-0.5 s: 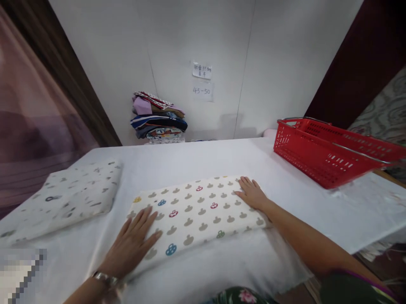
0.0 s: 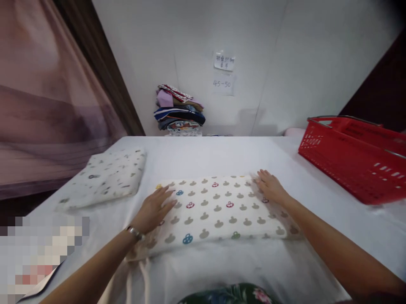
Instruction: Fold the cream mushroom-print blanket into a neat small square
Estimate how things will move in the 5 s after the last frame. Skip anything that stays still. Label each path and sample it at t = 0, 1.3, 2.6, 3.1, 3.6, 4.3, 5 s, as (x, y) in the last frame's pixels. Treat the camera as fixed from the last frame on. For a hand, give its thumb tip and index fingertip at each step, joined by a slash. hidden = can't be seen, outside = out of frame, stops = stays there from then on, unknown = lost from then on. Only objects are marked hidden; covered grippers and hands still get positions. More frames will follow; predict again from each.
cream mushroom-print blanket: (213, 209) (211, 211) (211, 212) (218, 212) (218, 207) (220, 210) (185, 208)
left hand: (171, 205)/(175, 197) (176, 178)/(172, 185) (176, 179)/(170, 186) (159, 193)/(153, 190) (160, 219)/(158, 206) (227, 193)/(230, 188) (121, 213)/(150, 202)
right hand: (256, 181)/(256, 174) (251, 177)/(250, 177) (255, 182)/(254, 179) (277, 189)/(279, 186) unknown

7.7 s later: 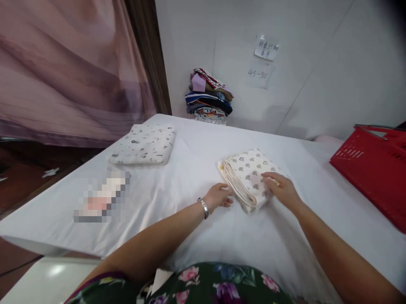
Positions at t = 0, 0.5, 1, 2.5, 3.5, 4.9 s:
cream mushroom-print blanket: (250, 177) (256, 174) (254, 173) (250, 176) (259, 174) (268, 181)
left hand: (235, 192)/(229, 186) (227, 166)/(227, 155) (223, 164)/(225, 162) (230, 157)/(226, 157) (252, 204)/(256, 189) (232, 182)/(229, 179)
right hand: (266, 179)/(262, 176) (251, 207)/(249, 192) (249, 206)/(244, 197) (272, 191)/(268, 180) (292, 185)/(287, 177) (243, 184)/(246, 186)

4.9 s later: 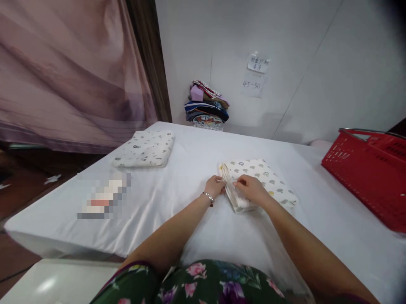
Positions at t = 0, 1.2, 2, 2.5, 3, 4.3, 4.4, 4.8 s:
right hand: (235, 184)/(238, 186) (235, 182)/(235, 186) (234, 184)/(234, 185) (235, 185)/(230, 184) (233, 185)/(232, 184) (234, 185)/(232, 184) (234, 185)/(232, 183) (232, 184)/(229, 179)

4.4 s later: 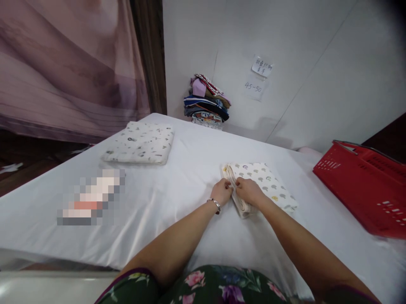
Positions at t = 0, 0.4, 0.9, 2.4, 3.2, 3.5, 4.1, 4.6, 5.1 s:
left hand: (231, 189)/(231, 186) (230, 189)/(230, 185) (230, 189)/(228, 182) (230, 188)/(228, 184) (231, 187)/(228, 179) (231, 186)/(225, 178) (235, 186)/(227, 178) (234, 182)/(231, 182) (233, 182)/(230, 183)
right hand: (240, 188)/(237, 187) (239, 187)/(235, 182) (236, 189)/(235, 176) (240, 188)/(236, 176) (237, 189)/(234, 175) (238, 189)/(235, 175) (238, 187)/(237, 187) (237, 189)/(238, 190) (240, 175)/(235, 174)

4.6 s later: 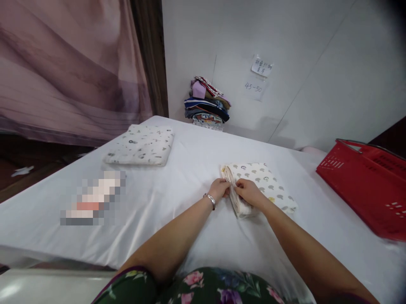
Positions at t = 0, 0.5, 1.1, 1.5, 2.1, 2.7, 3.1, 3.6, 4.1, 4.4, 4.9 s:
left hand: (233, 183)/(230, 183) (232, 182)/(229, 184) (230, 184)/(228, 183) (231, 184)/(228, 183) (233, 185)/(229, 184) (234, 181)/(230, 183) (234, 183)/(229, 182) (233, 183)/(227, 182) (232, 182)/(226, 182) (231, 183)/(226, 183) (231, 181)/(222, 177)
right hand: (236, 189)/(236, 191) (238, 175)/(234, 174) (230, 169)/(226, 168) (230, 169)/(225, 167) (235, 170)/(231, 165) (249, 217)/(245, 204) (253, 212)/(244, 205) (290, 201)/(287, 189) (290, 203)/(289, 193) (290, 204)/(286, 196) (288, 197)/(287, 190)

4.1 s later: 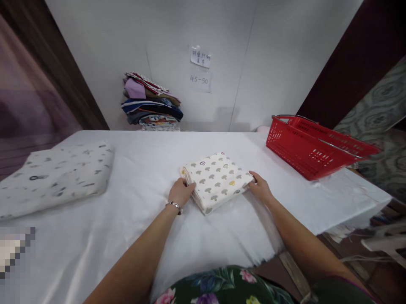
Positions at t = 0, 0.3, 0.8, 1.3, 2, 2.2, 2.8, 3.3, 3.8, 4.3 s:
cream mushroom-print blanket: (216, 178) (218, 179) (218, 179) (226, 179) (228, 178) (226, 178) (227, 182) (208, 177) (196, 183) (195, 180)
left hand: (194, 184)/(189, 185) (193, 185)/(188, 186) (193, 183)/(185, 180) (209, 189)/(197, 186) (202, 166)/(196, 172) (206, 169)/(198, 171) (207, 169)/(201, 169) (186, 177)/(180, 180) (170, 182)/(169, 186) (171, 180)/(171, 181)
right hand: (249, 183)/(248, 173) (250, 183)/(246, 177) (246, 178)/(246, 172) (251, 174)/(252, 168) (206, 194)/(204, 180) (212, 189)/(209, 180) (251, 177)/(262, 179) (228, 162)/(237, 154) (199, 164)/(199, 156) (175, 173)/(176, 172)

